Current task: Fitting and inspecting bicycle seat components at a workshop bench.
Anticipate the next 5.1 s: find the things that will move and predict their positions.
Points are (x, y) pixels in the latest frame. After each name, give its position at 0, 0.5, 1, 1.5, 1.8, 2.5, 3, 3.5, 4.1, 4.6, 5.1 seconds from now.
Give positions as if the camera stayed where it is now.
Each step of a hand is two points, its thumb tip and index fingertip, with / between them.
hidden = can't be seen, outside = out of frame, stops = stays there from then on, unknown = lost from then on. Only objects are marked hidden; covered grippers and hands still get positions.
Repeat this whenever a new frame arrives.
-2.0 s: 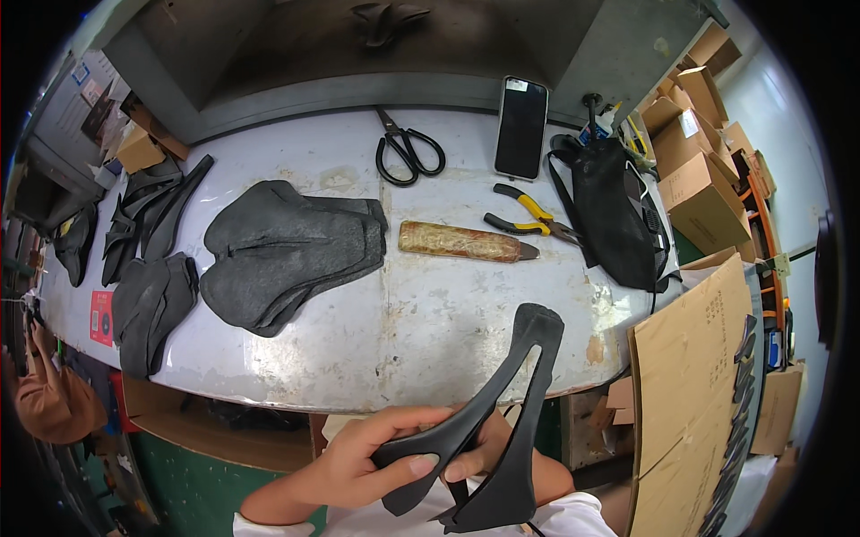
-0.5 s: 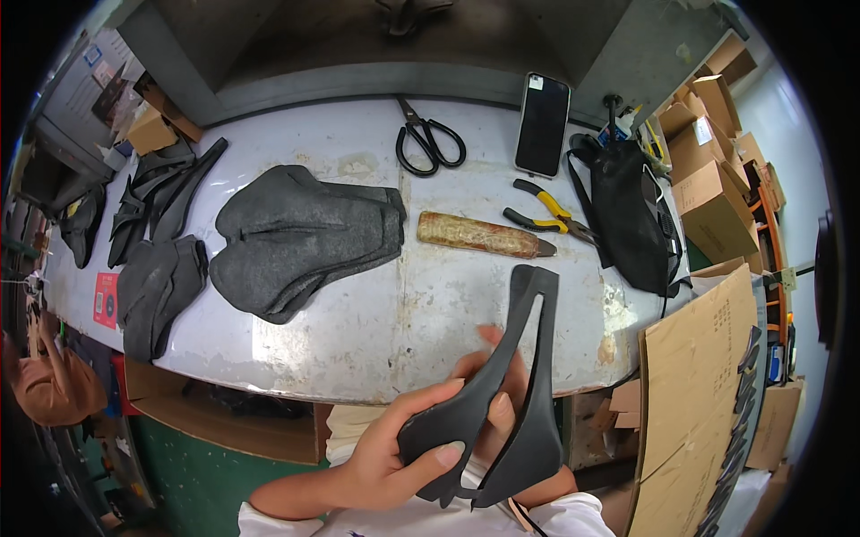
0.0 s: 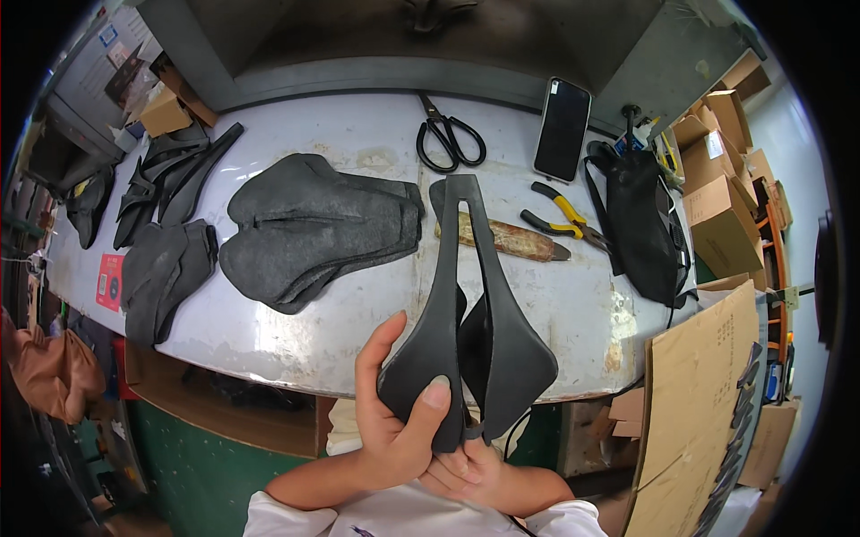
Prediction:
black padded bicycle saddle cover: (468, 336) (445, 312) (439, 308) (479, 391) (447, 344) (466, 357) (368, 388) (369, 416) (367, 419) (372, 416) (388, 381)
left hand: (439, 385)/(398, 319) (432, 378)/(379, 313) (422, 369)/(375, 309) (443, 443)/(430, 352) (419, 449)/(397, 386) (377, 380)/(370, 335) (413, 435)/(426, 390) (444, 444)/(438, 357) (433, 441)/(437, 414) (431, 460)/(448, 425) (425, 458)/(448, 436)
right hand: (477, 428)/(471, 470) (478, 462)/(457, 450) (414, 520)/(428, 420) (566, 445)/(538, 423) (500, 445)/(526, 423) (455, 418)/(478, 392) (458, 415)/(447, 398) (455, 395)/(456, 409) (454, 398)/(466, 403) (444, 401)/(447, 412) (458, 423)/(454, 444)

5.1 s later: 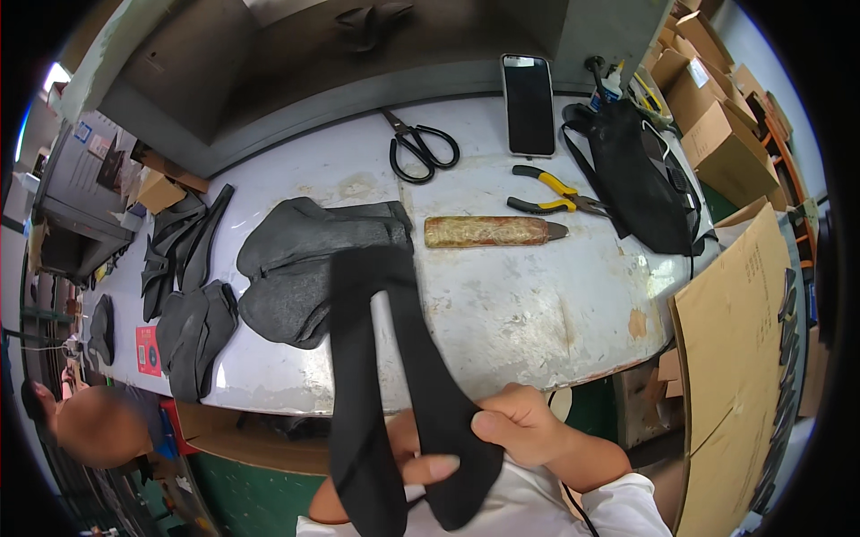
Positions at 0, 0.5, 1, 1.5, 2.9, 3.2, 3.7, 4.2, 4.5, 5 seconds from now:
black padded bicycle saddle cover: (400, 396) (439, 423) (435, 419) (360, 421) (379, 447) (382, 449) (408, 459) (431, 468) (397, 433) (416, 436)
left hand: (448, 463)/(469, 438) (476, 467)/(456, 373) (452, 466)/(470, 432) (357, 384)/(383, 377) (333, 400)/(399, 343) (344, 401)/(424, 357) (437, 430)/(435, 370) (433, 438)/(440, 398) (409, 399)/(427, 389) (433, 421)/(457, 405)
right hand: (471, 425)/(476, 445) (469, 420)/(480, 420) (500, 424)/(469, 431) (459, 435)/(444, 449) (439, 427)/(449, 420) (431, 391)/(456, 391) (455, 375)/(460, 389) (438, 383)/(449, 400) (460, 405)/(465, 421) (479, 443)/(477, 461)

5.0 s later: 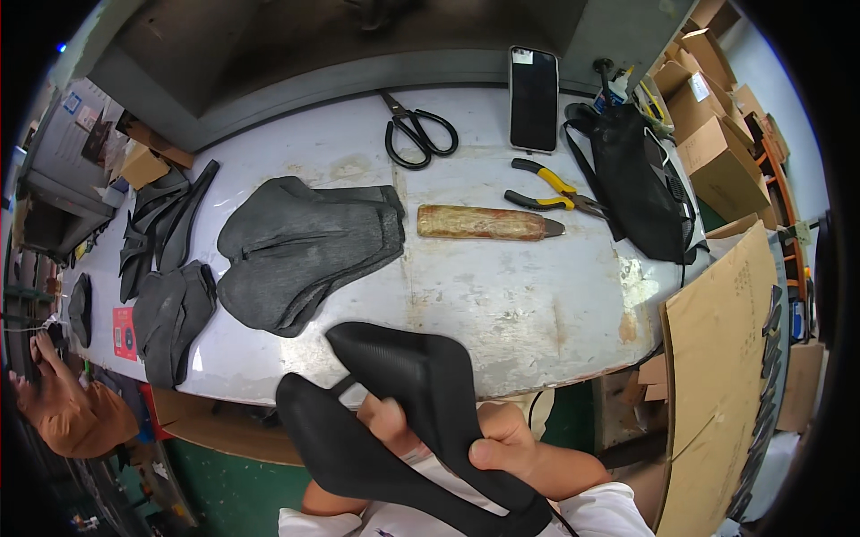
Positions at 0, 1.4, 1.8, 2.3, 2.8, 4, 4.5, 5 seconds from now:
black padded bicycle saddle cover: (403, 432) (337, 415) (437, 446) (437, 445) (440, 449) (261, 45) stops
black padded bicycle saddle cover: (379, 11) (379, 11) (379, 11) (379, 11) (379, 11) (379, 11) (401, 62) (435, 404)
left hand: (421, 418)/(446, 401) (413, 424)/(403, 367) (432, 391)/(426, 409) (441, 396)/(438, 398) (441, 381)/(447, 386) (322, 67)/(311, 57) (422, 90)/(420, 70) (468, 387)/(444, 346)
right hand: (469, 442)/(465, 460) (498, 398)/(516, 344) (457, 382)/(467, 342) (452, 387)/(464, 348) (464, 396)/(480, 411) (560, 344)/(542, 356) (547, 344)/(536, 358) (543, 345)/(543, 352)

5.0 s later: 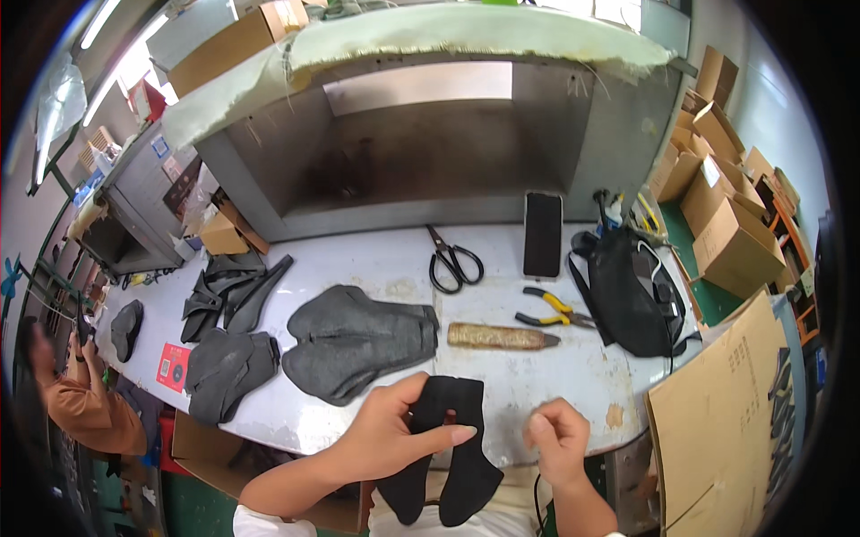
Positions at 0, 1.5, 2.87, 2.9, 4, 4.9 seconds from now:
black padded bicycle saddle cover: (443, 450) (452, 492) (439, 494) (439, 494) (438, 472) (434, 495)
left hand: (465, 434)/(453, 409) (439, 459)/(444, 447) (424, 443)/(426, 431) (422, 444)/(425, 432) (428, 453)/(429, 454) (454, 451)/(443, 468)
right hand: (529, 420)/(531, 428) (459, 456)/(466, 468) (447, 509)/(461, 517) (446, 514)/(463, 521) (443, 475)/(450, 463) (477, 443)/(465, 439)

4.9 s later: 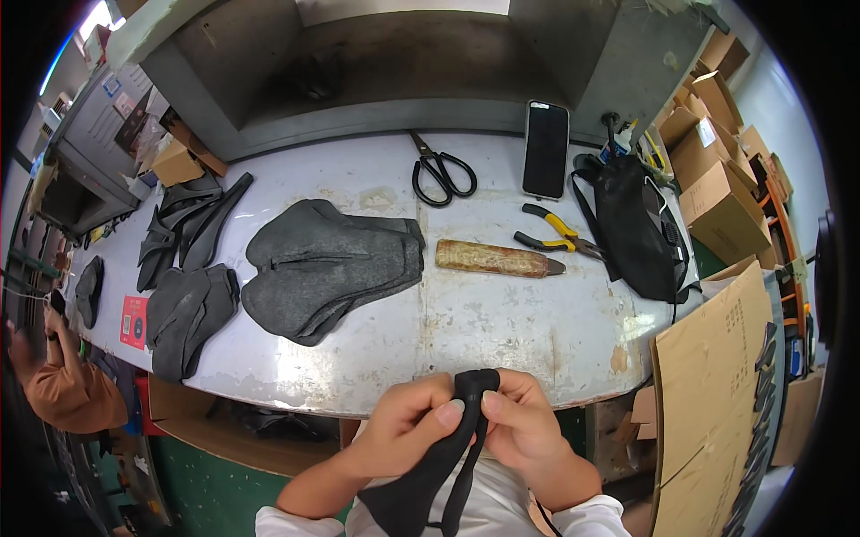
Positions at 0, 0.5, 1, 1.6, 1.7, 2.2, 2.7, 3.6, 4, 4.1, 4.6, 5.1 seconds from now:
black padded bicycle saddle cover: (437, 463) (438, 426) (424, 417) (444, 378) (446, 377) (370, 370) (395, 402) (387, 452) (392, 435) (388, 438) (391, 433) (394, 428)
left hand: (459, 407)/(444, 426) (450, 422)/(439, 420) (400, 358)/(395, 366) (472, 439)/(477, 444) (471, 438)/(469, 450) (445, 427)/(441, 394) (448, 436)/(447, 405) (438, 470)/(436, 446) (436, 428)/(447, 418) (434, 431)/(444, 420) (431, 418)/(440, 404) (420, 396)/(434, 392)
right hand: (485, 395)/(470, 389) (470, 432)/(481, 393) (459, 433)/(435, 395) (477, 402)/(458, 370) (475, 401)/(460, 363) (490, 381)/(524, 334) (460, 426)/(461, 392) (462, 424)/(474, 449) (477, 392)/(473, 413) (474, 398)/(475, 415) (472, 406)/(472, 423) (473, 407)/(446, 423)

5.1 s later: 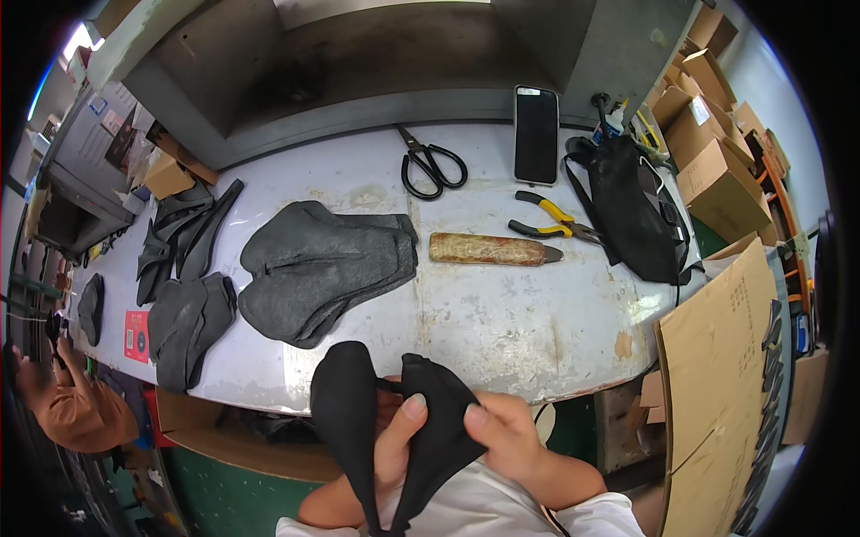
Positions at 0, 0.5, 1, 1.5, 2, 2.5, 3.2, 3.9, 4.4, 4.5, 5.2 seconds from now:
black padded bicycle saddle cover: (392, 430) (462, 428) (435, 403) (493, 397) (483, 405) (463, 450) (468, 429) (484, 399) (488, 408) (508, 410) (359, 313)
left hand: (417, 396)/(432, 391) (346, 383)/(403, 378) (406, 395)/(402, 398) (456, 418)/(435, 419) (444, 411)/(444, 412) (434, 416)/(438, 437) (450, 402)/(447, 426) (494, 434)/(487, 388) (411, 398)/(443, 401) (405, 377)/(439, 392) (355, 382)/(406, 401)
right hand: (472, 404)/(446, 422) (544, 392)/(527, 409) (467, 445)/(475, 391) (467, 437)/(480, 391) (474, 430)/(478, 405) (484, 437)/(490, 368) (483, 421)/(496, 342) (509, 365)/(530, 309) (564, 345)/(514, 321) (613, 335)/(550, 335) (444, 452)/(439, 410)

